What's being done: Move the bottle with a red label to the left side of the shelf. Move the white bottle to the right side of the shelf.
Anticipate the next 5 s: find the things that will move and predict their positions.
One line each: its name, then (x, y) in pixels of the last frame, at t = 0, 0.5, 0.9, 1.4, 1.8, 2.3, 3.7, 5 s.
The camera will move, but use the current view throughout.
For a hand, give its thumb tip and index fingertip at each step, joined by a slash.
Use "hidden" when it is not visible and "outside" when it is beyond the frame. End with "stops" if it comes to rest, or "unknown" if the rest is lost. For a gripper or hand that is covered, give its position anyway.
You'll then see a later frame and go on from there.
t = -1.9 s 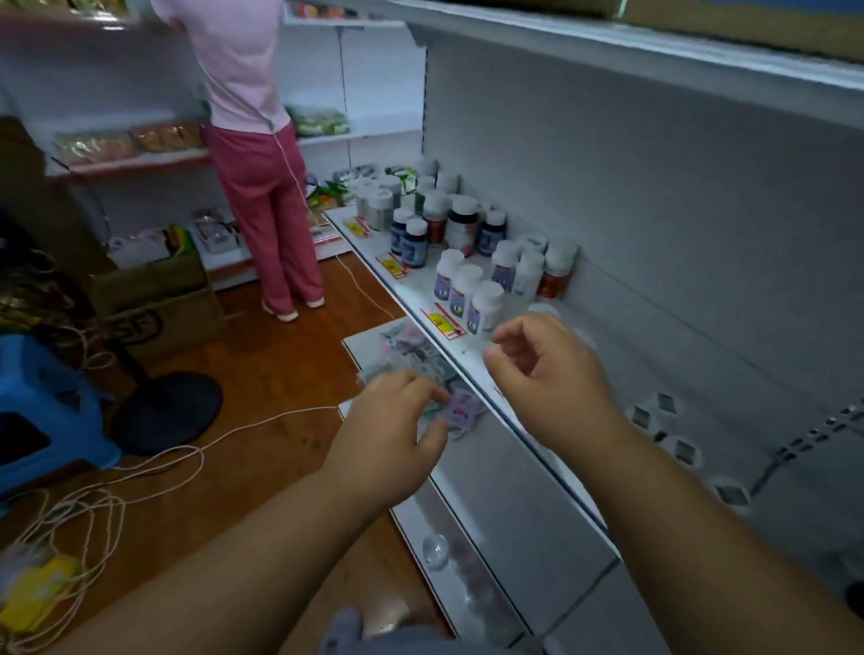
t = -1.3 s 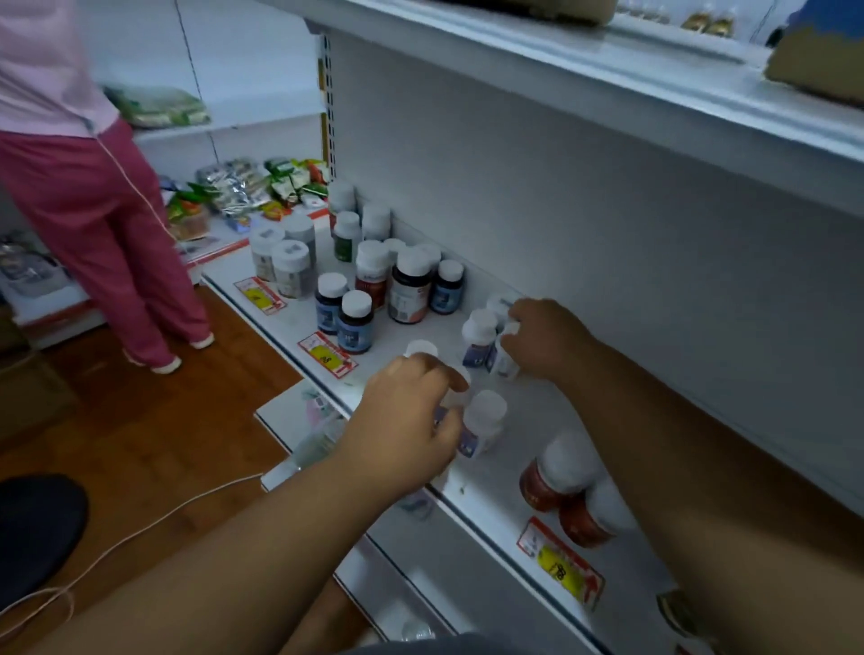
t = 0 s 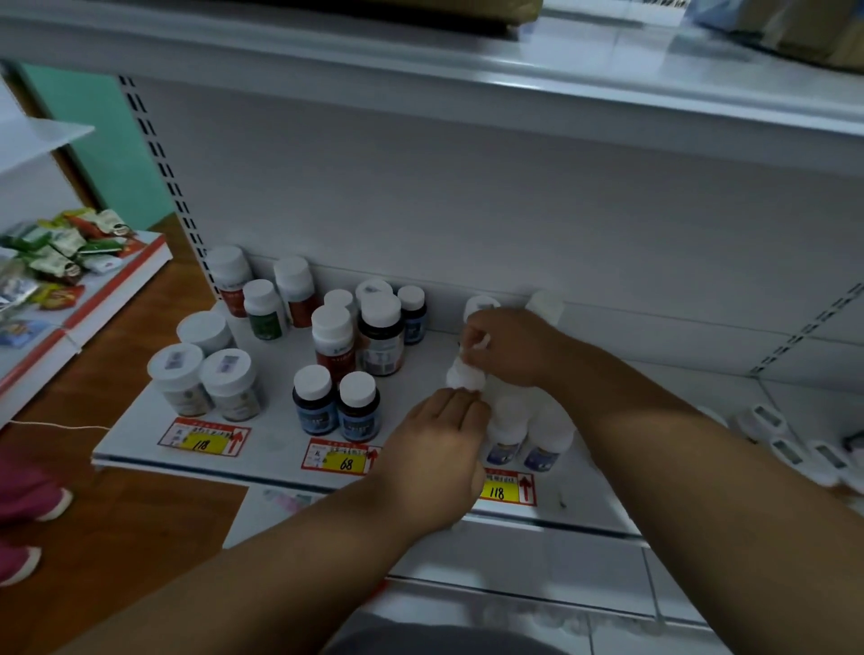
white bottle with blue label: (473, 354) (479, 337) hidden hidden hidden hidden (464, 373) (464, 373)
red-label bottle with white cap: (544, 309) (544, 309) (544, 309) (527, 333) (531, 326) (565, 338) (694, 447) hidden
left hand: (458, 459)/(472, 427) (521, 433)/(488, 339) (531, 433)/(488, 344) (528, 430)/(486, 343) (536, 403)/(489, 324) (590, 389)/(561, 338) (706, 458)/(682, 394) (488, 386)/(462, 334)
right hand: (469, 351)/(468, 345) (484, 347)/(480, 326) (504, 365)/(513, 358) (525, 318)/(527, 329) (531, 313)/(544, 292) (576, 275)/(580, 273) (715, 437)/(706, 394) (473, 323)/(488, 303)

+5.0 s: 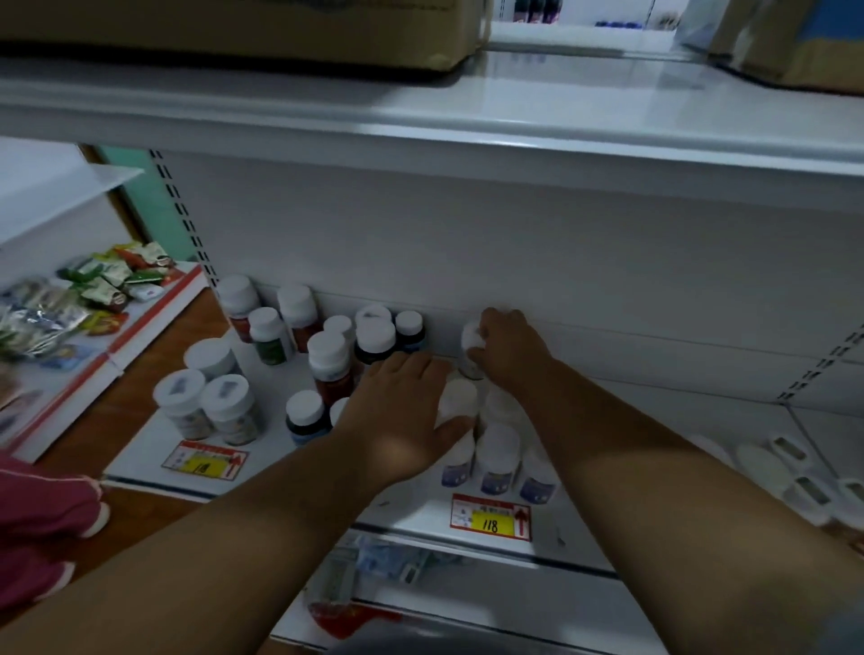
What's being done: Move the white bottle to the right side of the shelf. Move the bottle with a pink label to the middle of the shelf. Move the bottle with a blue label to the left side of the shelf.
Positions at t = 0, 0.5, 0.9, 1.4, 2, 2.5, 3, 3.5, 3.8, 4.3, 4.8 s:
white bottle with printed white label: (475, 344) (521, 345) (776, 482) outside hidden outside outside outside outside hidden hidden
left hand: (471, 413)/(448, 359) (482, 386)/(454, 335) (788, 527)/(741, 462) unknown
right hand: (468, 348)/(485, 327) (555, 327)/(532, 305) (826, 454)/(820, 435) unknown

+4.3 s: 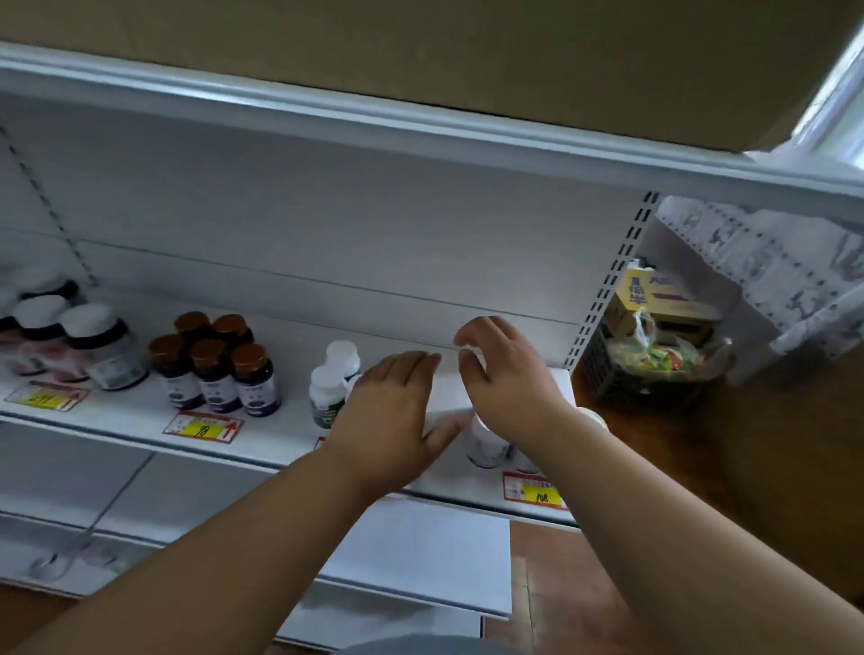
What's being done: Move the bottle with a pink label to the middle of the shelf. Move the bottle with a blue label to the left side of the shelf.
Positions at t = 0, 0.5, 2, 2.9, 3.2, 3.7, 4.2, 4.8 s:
left hand: (463, 415)/(434, 356) outside outside outside outside outside outside outside/(42, 248)
right hand: (465, 351)/(456, 340) outside outside outside outside outside outside outside/(20, 188)

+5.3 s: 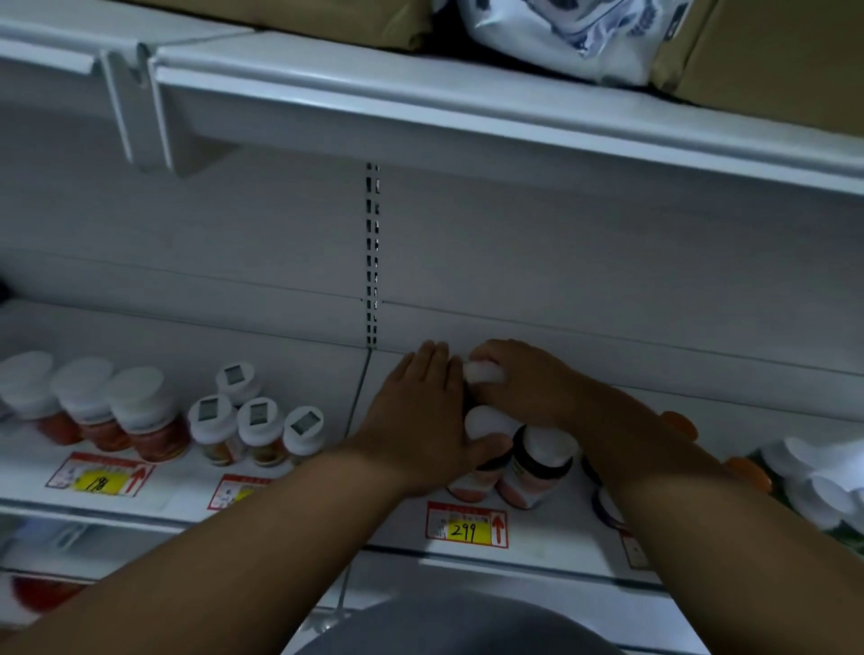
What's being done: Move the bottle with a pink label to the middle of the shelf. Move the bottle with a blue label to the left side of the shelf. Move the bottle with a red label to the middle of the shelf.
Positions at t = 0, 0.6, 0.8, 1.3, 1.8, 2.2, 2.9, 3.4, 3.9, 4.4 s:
dark bottle with pink and white label: (483, 378) (430, 403) (404, 415) hidden hidden hidden hidden hidden hidden hidden
left hand: (507, 435)/(458, 345) (341, 421)/(319, 373) (108, 449)/(102, 398) outside outside outside outside outside outside outside
right hand: (463, 381)/(470, 380) (356, 323)/(351, 299) (123, 342)/(122, 313) outside outside outside outside outside outside outside

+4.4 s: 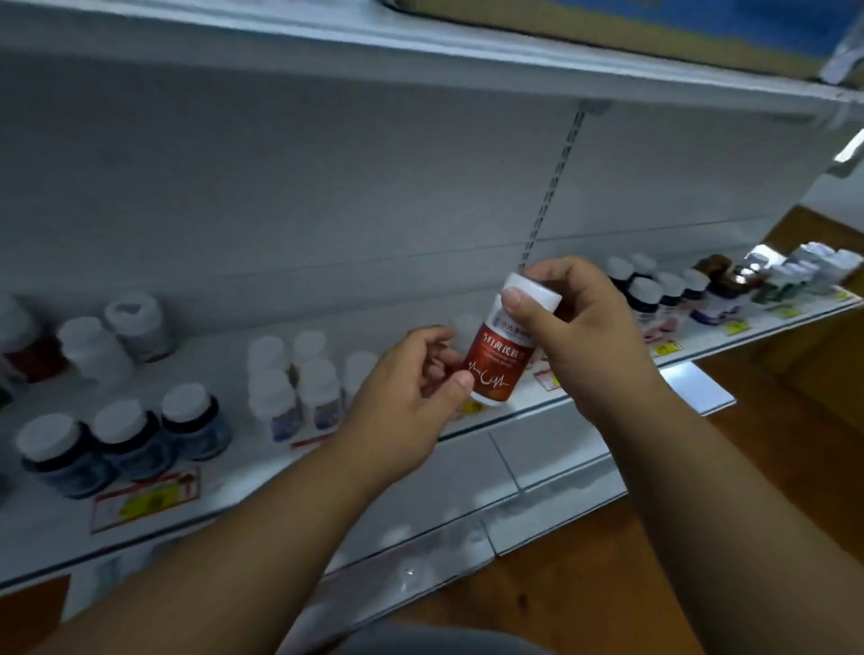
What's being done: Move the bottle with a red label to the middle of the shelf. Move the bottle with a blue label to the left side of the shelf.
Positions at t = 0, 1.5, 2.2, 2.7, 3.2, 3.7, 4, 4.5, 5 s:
red-label bottle with white cap: (509, 340) (414, 321) hidden hidden hidden hidden (424, 323) stops
white bottle with blue label: (95, 351) (95, 351) (95, 351) (101, 351) (122, 358) (172, 333) (336, 301) (347, 355) hidden
left hand: (467, 377)/(458, 333) (449, 371)/(446, 350) (316, 412)/(305, 380) outside outside (150, 365)/(113, 331) (318, 356)/(270, 310) (376, 381)/(316, 316) (365, 380)/(315, 315)
right hand: (505, 290)/(523, 283) (411, 317)/(416, 311) (298, 332)/(305, 328) (29, 353)/(69, 322) (83, 345)/(98, 325) (128, 289)/(149, 279) (320, 259)/(340, 249) (340, 337)/(351, 323) (329, 337)/(332, 323)

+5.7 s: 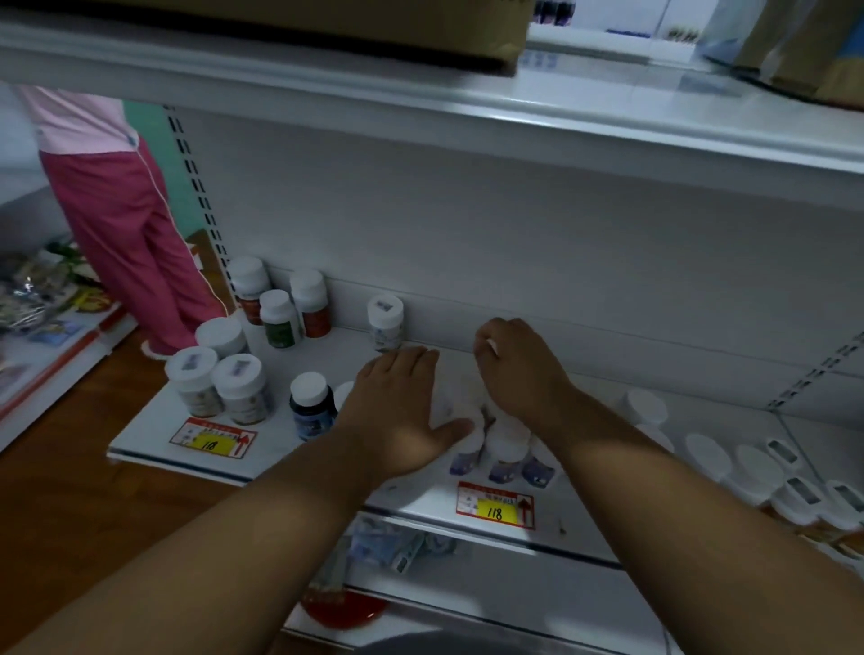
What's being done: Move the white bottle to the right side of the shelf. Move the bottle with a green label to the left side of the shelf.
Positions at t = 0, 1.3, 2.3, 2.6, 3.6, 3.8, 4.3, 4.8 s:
white jar with barcode sticker on lid: (386, 321) (432, 360) (255, 338) (249, 338) (249, 338) (249, 338) hidden hidden
green-label bottle with white cap: (278, 319) (278, 319) (278, 319) (278, 319) (336, 295) (434, 364) outside outside
left hand: (472, 417)/(435, 340) (398, 388)/(395, 362) (232, 374)/(240, 314) (231, 372)/(238, 310) (256, 300)/(288, 264) (353, 375)/(382, 317) outside/(858, 610) outside
right hand: (481, 341)/(478, 342) (420, 297)/(434, 314) (234, 338)/(246, 330) (270, 307)/(273, 306) (297, 242)/(318, 260) (425, 307)/(426, 302) outside outside

